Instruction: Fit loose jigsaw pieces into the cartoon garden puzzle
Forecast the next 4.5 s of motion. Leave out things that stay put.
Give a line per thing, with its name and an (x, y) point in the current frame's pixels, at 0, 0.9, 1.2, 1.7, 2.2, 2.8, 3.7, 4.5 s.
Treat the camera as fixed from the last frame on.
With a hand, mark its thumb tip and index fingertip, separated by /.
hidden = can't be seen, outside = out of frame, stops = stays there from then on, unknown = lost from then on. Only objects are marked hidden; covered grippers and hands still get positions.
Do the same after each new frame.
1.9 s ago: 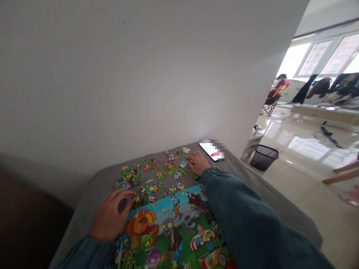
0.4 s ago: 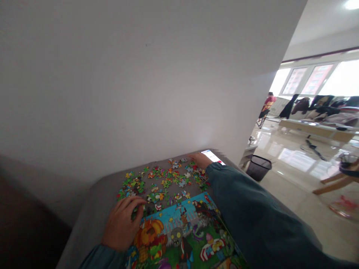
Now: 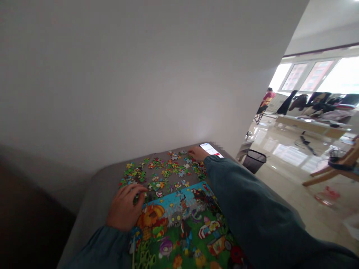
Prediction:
green cactus jigsaw piece: hidden hidden (192, 152) (185, 154) (178, 208) (146, 248) (150, 248) (151, 249)
left hand: (144, 191)/(147, 190) (145, 190)/(148, 189) (143, 190)/(145, 189) (149, 190)/(150, 185) (176, 207)/(175, 205) (148, 254)/(138, 259) (150, 251)/(129, 253) (150, 252)/(131, 249)
right hand: (190, 152)/(187, 151) (195, 154)/(194, 150) (192, 154)/(191, 151) (186, 164)/(184, 154) (183, 209)/(176, 204) (196, 204)/(188, 203) (196, 207)/(187, 207) (196, 209)/(188, 209)

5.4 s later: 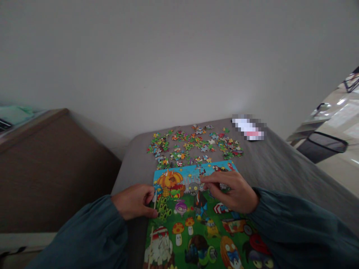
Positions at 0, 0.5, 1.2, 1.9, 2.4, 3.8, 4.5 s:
green jigsaw piece: hidden hidden hidden hidden (187, 140) (167, 215) (165, 213)
left hand: (157, 215)/(146, 203) (157, 214)/(146, 202) (155, 205)/(143, 198) (165, 156)/(165, 154) (188, 146)/(187, 139) (163, 222)/(172, 211) (159, 236)/(167, 217)
right hand: (210, 187)/(201, 185) (209, 186)/(200, 184) (211, 185)/(201, 184) (226, 155)/(218, 153) (225, 153)/(218, 151) (224, 159)/(217, 157) (223, 159)/(216, 157)

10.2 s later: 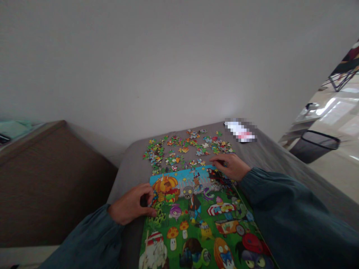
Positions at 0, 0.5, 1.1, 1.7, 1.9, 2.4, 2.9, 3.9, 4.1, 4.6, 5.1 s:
left hand: (159, 214)/(147, 205) (159, 214)/(147, 205) (159, 193)/(148, 192) (159, 195)/(148, 194) (160, 197)/(148, 194) (159, 192)/(148, 193) (169, 153)/(168, 151) (187, 145)/(195, 142) (193, 144)/(198, 140) (201, 146)/(201, 143) (203, 139)/(209, 136)
right hand: (215, 163)/(209, 163) (215, 162)/(209, 163) (213, 163)/(207, 163) (212, 199)/(200, 168) (212, 199)/(200, 169) (212, 198)/(200, 167) (211, 169)/(204, 160) (211, 165)/(205, 163) (211, 166)/(206, 163) (212, 165)/(206, 163) (217, 160)/(212, 156)

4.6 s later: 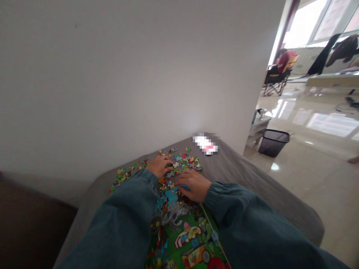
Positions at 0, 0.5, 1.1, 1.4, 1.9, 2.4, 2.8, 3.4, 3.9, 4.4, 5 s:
blue and gray jigsaw piece: hidden hidden (173, 153) (152, 168) (158, 199) (158, 202) (157, 203) (164, 199) (167, 207) stops
left hand: (172, 168)/(173, 165) (173, 160)/(180, 156) (173, 157)/(176, 154) (153, 173)/(153, 171) (154, 203)/(155, 202) (151, 205)/(156, 203) (150, 207)/(153, 207) (154, 222)/(163, 212) (158, 230)/(167, 219) (158, 230)/(168, 219) (163, 232)/(170, 213)
right hand: (179, 189)/(175, 187) (185, 181)/(181, 178) (191, 170)/(187, 169) (191, 172)/(187, 171) (183, 185)/(178, 184) (173, 224)/(161, 217) (173, 223)/(163, 215) (171, 203)/(164, 199) (172, 208)/(169, 206) stops

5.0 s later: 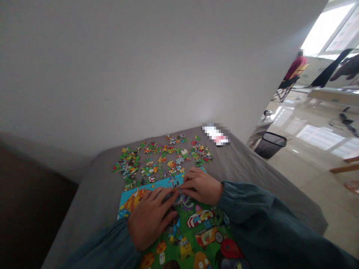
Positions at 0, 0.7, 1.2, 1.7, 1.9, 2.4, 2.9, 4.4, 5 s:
white jigsaw piece: (185, 152) (185, 152) (185, 152) (185, 152) (185, 152) (185, 152) (182, 151) (130, 228) (121, 215)
right hand: (183, 190)/(180, 190) (195, 204)/(192, 192) (194, 205)/(191, 193) (192, 205)/(190, 194) (189, 192)/(188, 186) (196, 162)/(195, 165) (196, 160)/(195, 162) (198, 163)/(197, 165) (197, 165)/(195, 167)

